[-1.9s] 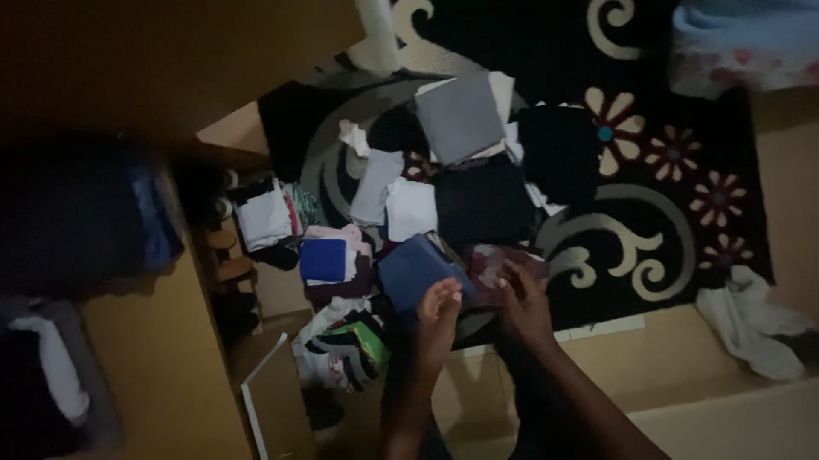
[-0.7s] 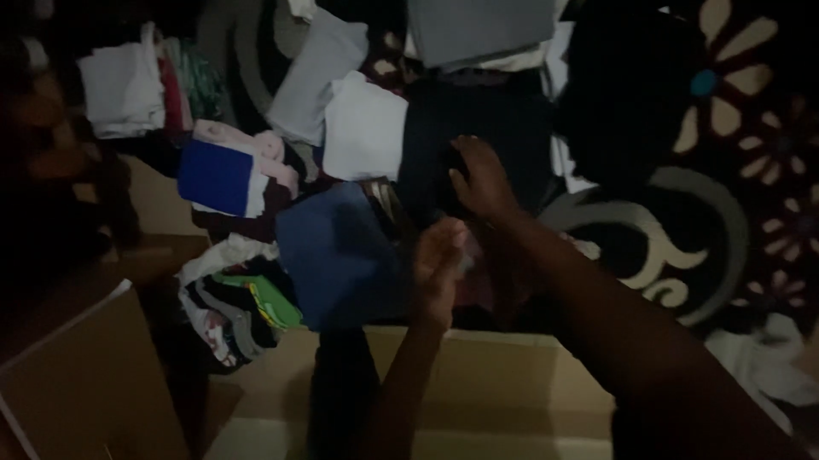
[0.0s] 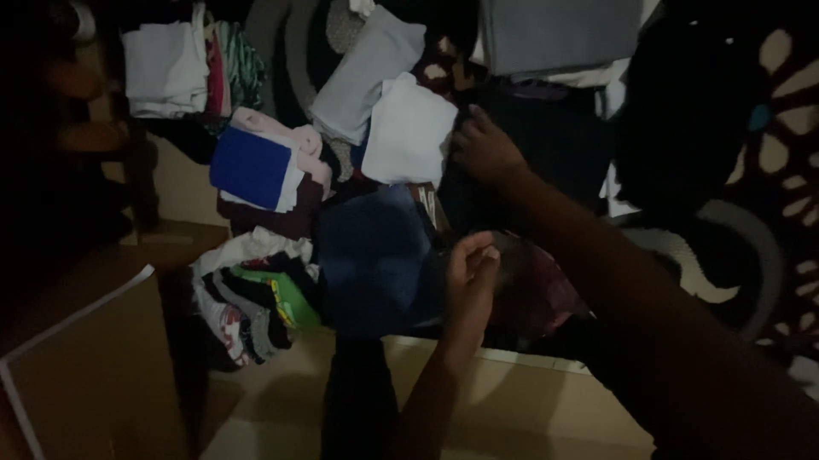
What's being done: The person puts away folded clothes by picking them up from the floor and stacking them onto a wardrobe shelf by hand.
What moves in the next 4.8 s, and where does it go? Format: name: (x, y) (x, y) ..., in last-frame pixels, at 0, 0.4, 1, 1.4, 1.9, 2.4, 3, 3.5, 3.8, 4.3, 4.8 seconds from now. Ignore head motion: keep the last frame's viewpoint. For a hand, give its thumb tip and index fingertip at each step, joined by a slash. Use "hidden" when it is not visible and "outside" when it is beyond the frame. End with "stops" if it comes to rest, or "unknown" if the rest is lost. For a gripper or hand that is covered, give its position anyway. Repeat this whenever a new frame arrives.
folded dark charcoal garment: (527, 160) (529, 155) outside hidden hidden hidden hidden hidden hidden hidden hidden
left hand: (493, 251)/(488, 236) (486, 249)/(480, 237) (469, 344)/(469, 312) (331, 380)/(364, 321) (72, 417)/(122, 333) outside/(18, 288) unknown
right hand: (471, 168)/(459, 151) (499, 206)/(498, 189) (642, 288)/(621, 237) outside/(806, 369) unknown

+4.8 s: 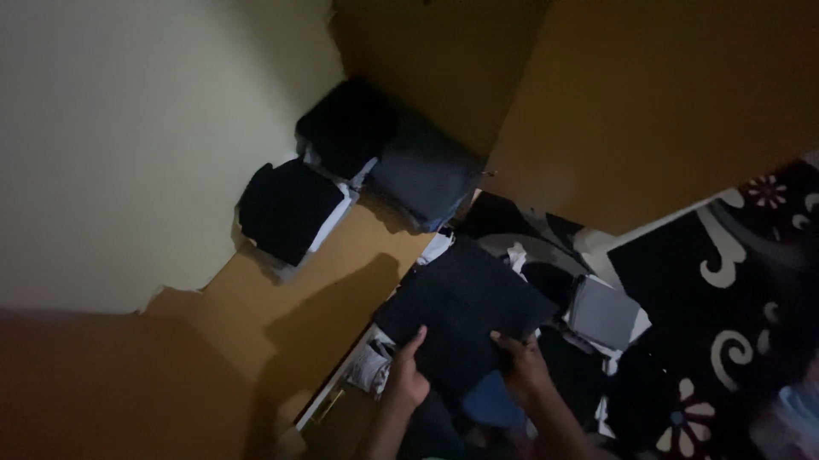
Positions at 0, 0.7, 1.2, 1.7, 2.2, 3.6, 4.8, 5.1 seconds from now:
folded dark charcoal garment: (463, 313) (373, 284) (365, 265) (357, 259) (368, 262) stops
left hand: (420, 330)/(433, 328) (359, 304)/(364, 300) (360, 306)/(357, 312) (346, 299)/(336, 302) (365, 327)/(365, 333) (530, 429)/(526, 427) (577, 431)/(569, 425) (571, 425)/(564, 418)
right hand: (492, 334)/(505, 313) (403, 288)/(408, 291) (383, 298)/(381, 294) (403, 292)/(395, 284) (411, 307)/(414, 314) outside outside (631, 448)/(625, 448)

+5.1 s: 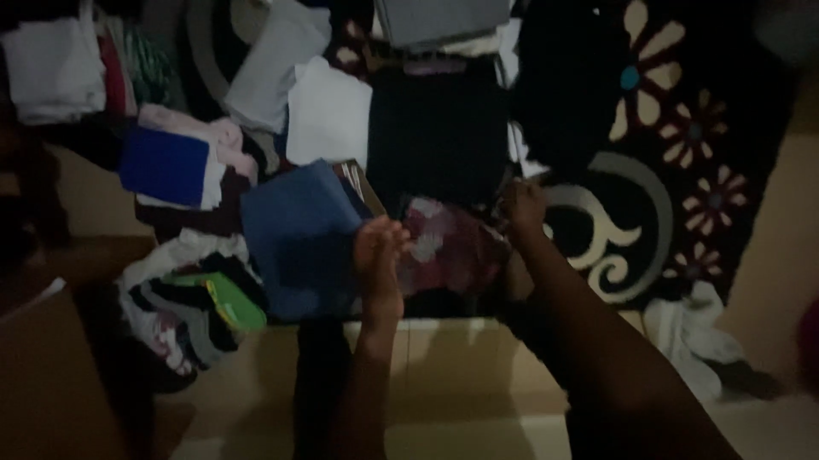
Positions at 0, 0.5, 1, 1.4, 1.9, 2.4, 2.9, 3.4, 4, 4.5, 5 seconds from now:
folded black garment: (439, 132) (439, 134) (441, 139) (428, 142) (383, 251) (297, 294) (175, 298) (158, 352) (198, 351) (173, 306) outside
left hand: (388, 232)/(383, 222) (398, 236)/(396, 224) (400, 234)/(399, 225) (390, 234)/(387, 218) (354, 255)/(386, 233) (162, 308)/(234, 229) outside unknown
right hand: (515, 179)/(508, 185) (481, 157)/(507, 151) (473, 161)/(479, 147) (457, 192)/(467, 167) (403, 384)/(402, 348) outside unknown

